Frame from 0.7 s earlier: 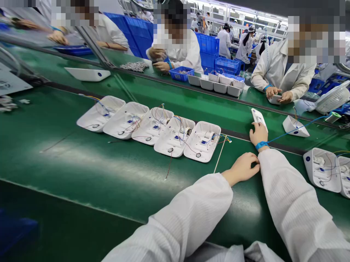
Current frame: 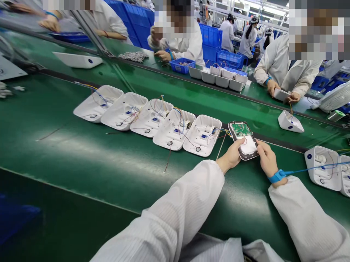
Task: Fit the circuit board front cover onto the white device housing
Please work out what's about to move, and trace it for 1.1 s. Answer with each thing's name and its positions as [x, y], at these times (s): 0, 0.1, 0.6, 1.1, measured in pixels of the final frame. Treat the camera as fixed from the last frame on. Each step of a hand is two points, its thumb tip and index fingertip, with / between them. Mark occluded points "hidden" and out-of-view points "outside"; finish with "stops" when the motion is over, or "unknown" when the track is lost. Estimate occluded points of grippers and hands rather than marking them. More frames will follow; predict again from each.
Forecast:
white front cover with circuit board and display: [243, 140] [244, 140] [243, 138] [231, 133]
white device housing with wires: [290, 122] [290, 122] [286, 119] [287, 159]
left hand: [245, 138]/[250, 138] [244, 139]/[252, 138] [242, 138]/[249, 137] [237, 138]/[238, 130]
right hand: [257, 148]/[254, 143] [260, 142]/[257, 140] [272, 124]/[280, 120] [285, 175]/[281, 176]

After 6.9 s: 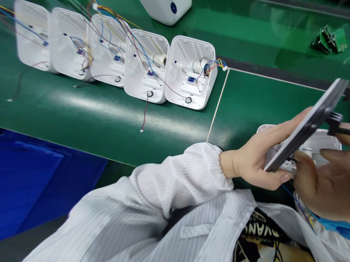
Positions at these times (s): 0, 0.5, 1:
right hand: [287, 153]/[304, 162] [312, 186]/[310, 168] [328, 169]/[313, 148]

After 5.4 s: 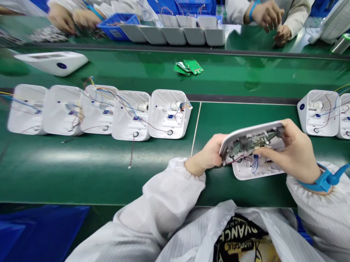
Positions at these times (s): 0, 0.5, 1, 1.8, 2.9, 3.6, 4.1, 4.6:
white front cover with circuit board and display: [253, 142] [253, 136] [245, 137] [246, 134] [251, 132] [256, 137] [256, 138] [259, 141]
left hand: [221, 152]/[245, 141] [246, 170]/[245, 120] [247, 186]/[240, 127] [237, 164]/[249, 128] [246, 164]/[252, 129] [254, 173]/[255, 129] [254, 174]/[255, 130] [258, 179]/[254, 133]
right hand: [254, 148]/[264, 130] [255, 144]/[250, 144] unknown

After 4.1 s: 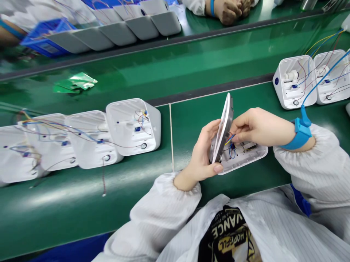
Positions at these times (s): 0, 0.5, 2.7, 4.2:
white front cover with circuit board and display: [222, 131] [227, 133] [250, 143] [218, 127]
white device housing with wires: [241, 151] [241, 151] [249, 148] [218, 132]
left hand: [224, 172]/[222, 121] [231, 174]/[222, 125] [255, 171]/[246, 126] [210, 101]/[205, 98]
right hand: [234, 139]/[233, 143] [233, 134]/[236, 137] [238, 90]/[231, 101] [226, 120]/[218, 105]

